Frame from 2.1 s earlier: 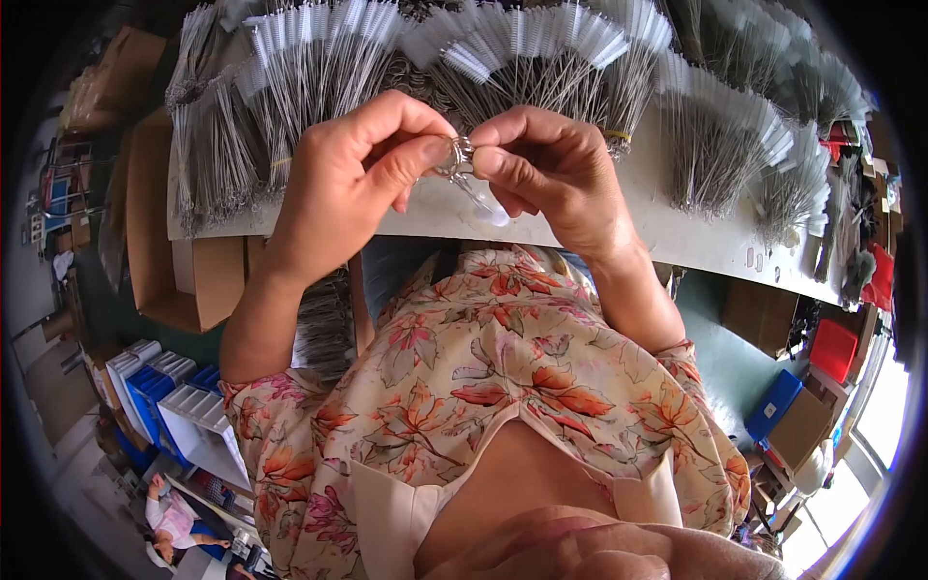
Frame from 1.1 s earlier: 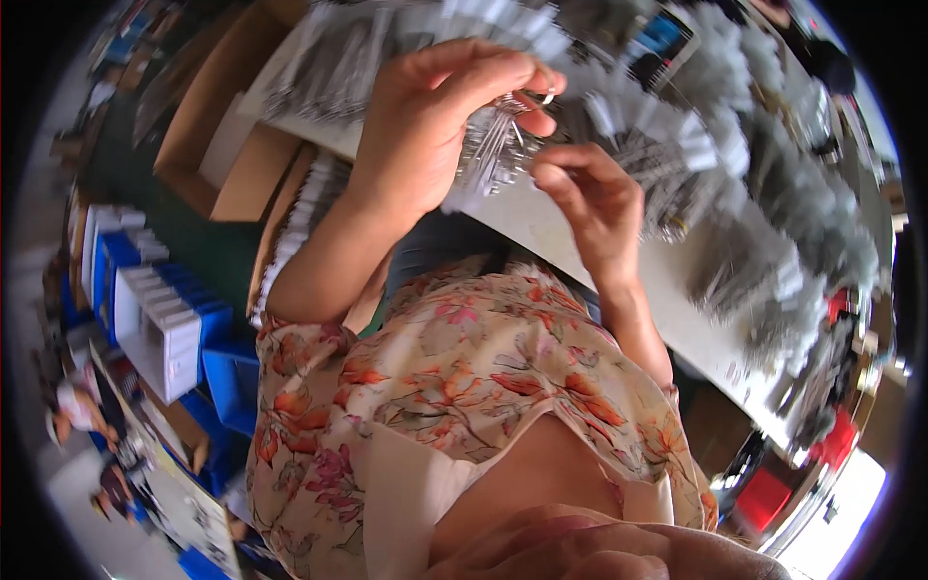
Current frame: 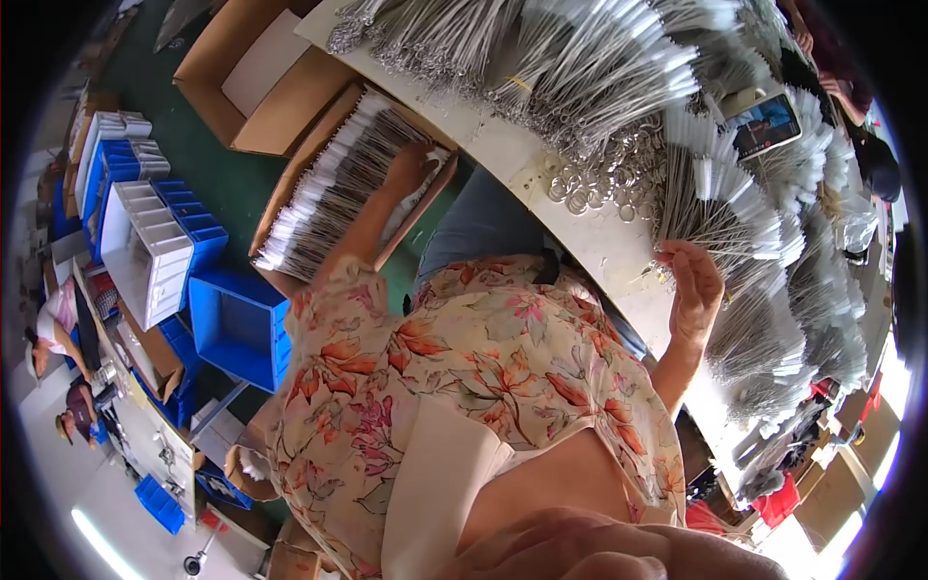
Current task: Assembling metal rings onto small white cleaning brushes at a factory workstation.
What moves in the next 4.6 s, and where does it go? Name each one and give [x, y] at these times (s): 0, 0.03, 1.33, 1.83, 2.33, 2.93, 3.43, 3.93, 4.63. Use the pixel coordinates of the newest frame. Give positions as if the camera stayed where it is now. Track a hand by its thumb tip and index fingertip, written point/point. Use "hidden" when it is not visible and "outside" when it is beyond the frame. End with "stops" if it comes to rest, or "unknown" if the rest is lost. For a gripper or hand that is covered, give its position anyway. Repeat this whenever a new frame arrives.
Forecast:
bunch of white wire cleaning brushes: hidden hidden hidden hidden [735, 2] [602, 1] [629, 24] [776, 264] hidden
left hand: [433, 164]/[431, 156] [434, 166]/[432, 158] outside [719, 12]/[710, 7] [694, 19]/[692, 11] [554, 28]/[571, 39] [584, 51]/[605, 67] [760, 290]/[786, 285] [651, 326]/[676, 325]
right hand: [678, 255]/[672, 244] [679, 257]/[673, 246] [798, 162]/[799, 164] [853, 247]/[848, 240] [793, 214]/[794, 214] [841, 284]/[839, 289] [839, 307]/[838, 307] [771, 282]/[765, 256] [727, 363]/[721, 371]

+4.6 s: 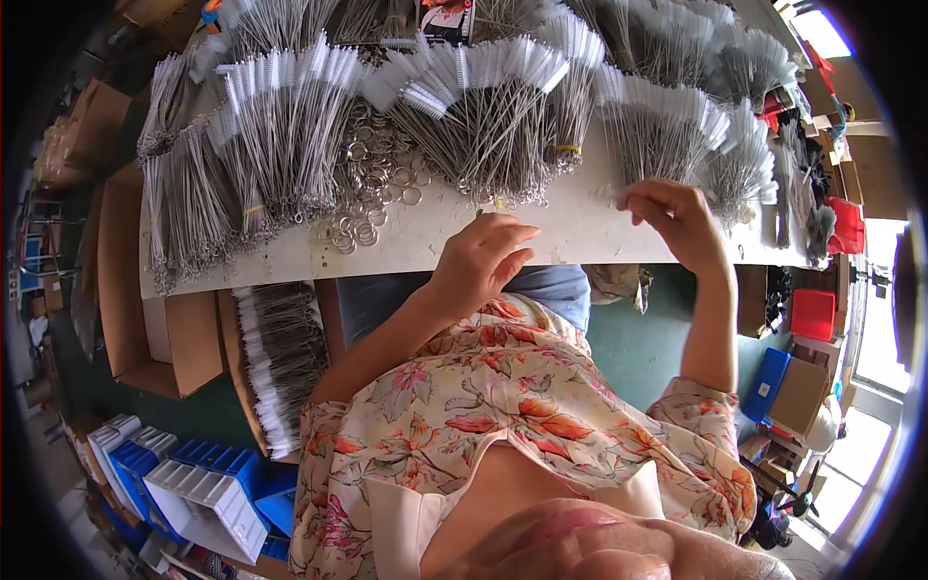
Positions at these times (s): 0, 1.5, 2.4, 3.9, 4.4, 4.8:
bunch of white wire cleaning brushes: hidden hidden [576, 226] [501, 229] stops
metal ring: hidden [445, 255] [440, 265] [416, 249] stops
bunch of white wire cleaning brushes: hidden hidden hidden hidden [254, 96] [176, 172]
left hand: [526, 254]/[539, 230] [438, 224]/[437, 222] [434, 271]/[440, 238] [294, 113]/[282, 119] [269, 94]/[275, 89] [190, 191]/[187, 201]
right hand: [631, 202]/[635, 215] [461, 271]/[451, 267] [462, 279]/[450, 265] [467, 119]/[483, 112] [586, 17]/[570, 15] [644, 104]/[641, 101]

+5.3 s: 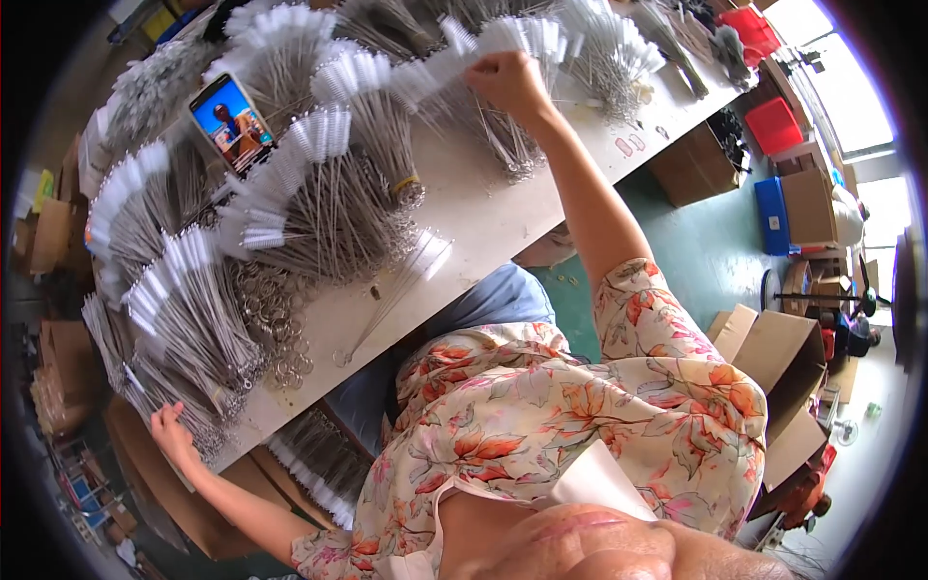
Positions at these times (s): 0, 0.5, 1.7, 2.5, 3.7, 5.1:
bunch of white wire cleaning brushes: [399, 293] [399, 293] [399, 293] [399, 293] [399, 293] [354, 369]
metal ring: [342, 357] [342, 357] [342, 357] [342, 357] hidden [323, 365]
bunch of white wire cleaning brushes: [142, 394] [123, 413] [336, 444] hidden [428, 292] [347, 379]
left hand: [164, 404]/[169, 406] [143, 428]/[139, 415] [321, 340]/[319, 329] [437, 344]/[421, 325] [340, 361]/[335, 364] [327, 366]/[297, 352]
right hand: [474, 70]/[476, 70] [607, 16]/[606, 20] [389, 249]/[365, 264] [445, 324]/[442, 322] [388, 354]/[383, 353] [329, 359]/[335, 358]

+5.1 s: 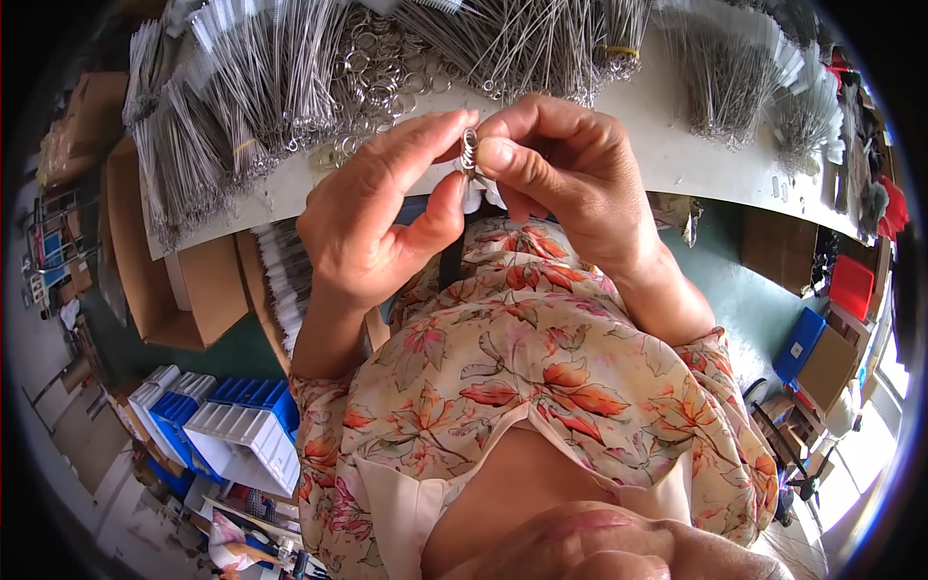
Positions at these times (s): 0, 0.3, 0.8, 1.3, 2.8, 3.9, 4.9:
bunch of white wire cleaning brushes: [478, 186] [484, 209] [434, 192] [407, 224] hidden hidden hidden
metal ring: [468, 151] [469, 161] [422, 169] [372, 235] hidden hidden hidden
bunch of white wire cleaning brushes: [486, 188] [490, 214] [436, 192] [397, 233] hidden hidden hidden
left hand: [456, 159]/[447, 110] [448, 161]/[454, 119] [402, 156]/[419, 156] [347, 212]/[361, 196] [242, 271]/[251, 245] unknown
right hand: [492, 146]/[481, 154] [488, 172]/[483, 169] [467, 183]/[460, 173] [404, 220]/[400, 215] [394, 214]/[387, 213] outside outside

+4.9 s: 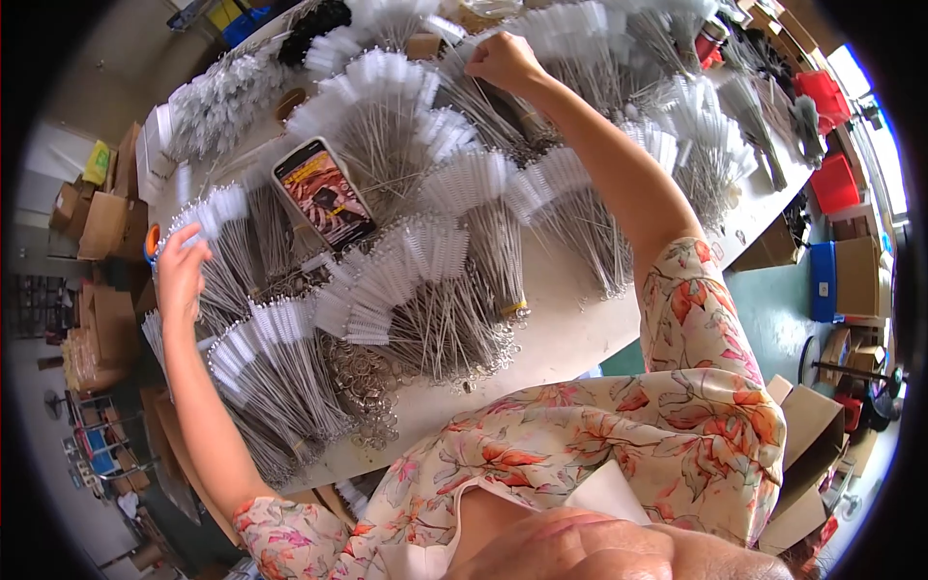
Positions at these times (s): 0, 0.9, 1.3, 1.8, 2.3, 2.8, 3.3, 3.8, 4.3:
bunch of white wire cleaning brushes: [184, 203] [256, 351] [377, 409] [463, 383] [534, 358] [587, 336] [565, 344] [535, 355] [425, 410]
metal ring: hidden hidden hidden hidden hidden hidden [412, 407] [413, 428] [410, 417]
left hand: [202, 240]/[201, 228] [290, 406]/[306, 382] [397, 408]/[381, 409] [474, 410]/[463, 400] [482, 443]/[470, 434] [406, 380]/[398, 379] [391, 421]/[392, 414] [407, 457]/[396, 440] [401, 446]/[385, 437]
right hand: [473, 68]/[476, 64] outside/[555, 2] [419, 462]/[390, 430] [509, 359]/[511, 359] [486, 434]/[488, 435] [507, 382]/[510, 376] [416, 451]/[411, 443] [444, 458]/[426, 459] [410, 454]/[410, 448]

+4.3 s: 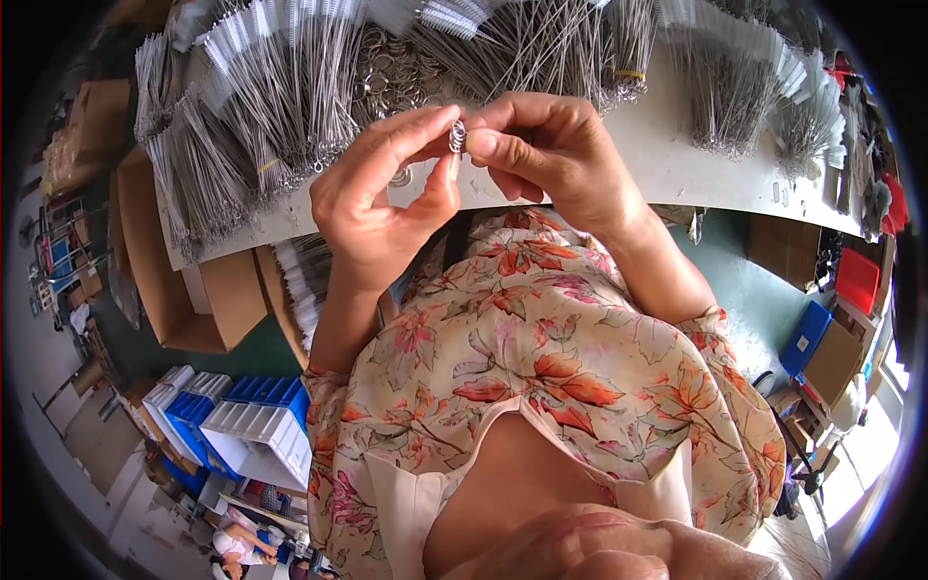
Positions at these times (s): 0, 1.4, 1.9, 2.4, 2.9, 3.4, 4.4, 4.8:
bunch of white wire cleaning brushes: [471, 149] [527, 162] stops
metal ring: [457, 139] [408, 152] stops
bunch of white wire cleaning brushes: hidden [295, 48] [206, 51] [180, 140] [162, 157] [137, 152] [194, 153] [190, 149]
bunch of white wire cleaning brushes: hidden hidden outside [735, 21] [677, 8] [819, 74] [815, 75] hidden
left hand: [446, 149]/[441, 111] [300, 60]/[290, 66] [221, 67]/[228, 59] [198, 157]/[201, 167] [183, 173]/[186, 173] [153, 176]/[158, 162] [216, 179]/[227, 167] [216, 176]/[231, 159]
right hand: [475, 143]/[464, 149] outside outside [740, 45]/[739, 42] [682, 36]/[681, 34] [817, 82]/[818, 85] [803, 86]/[811, 90] unknown

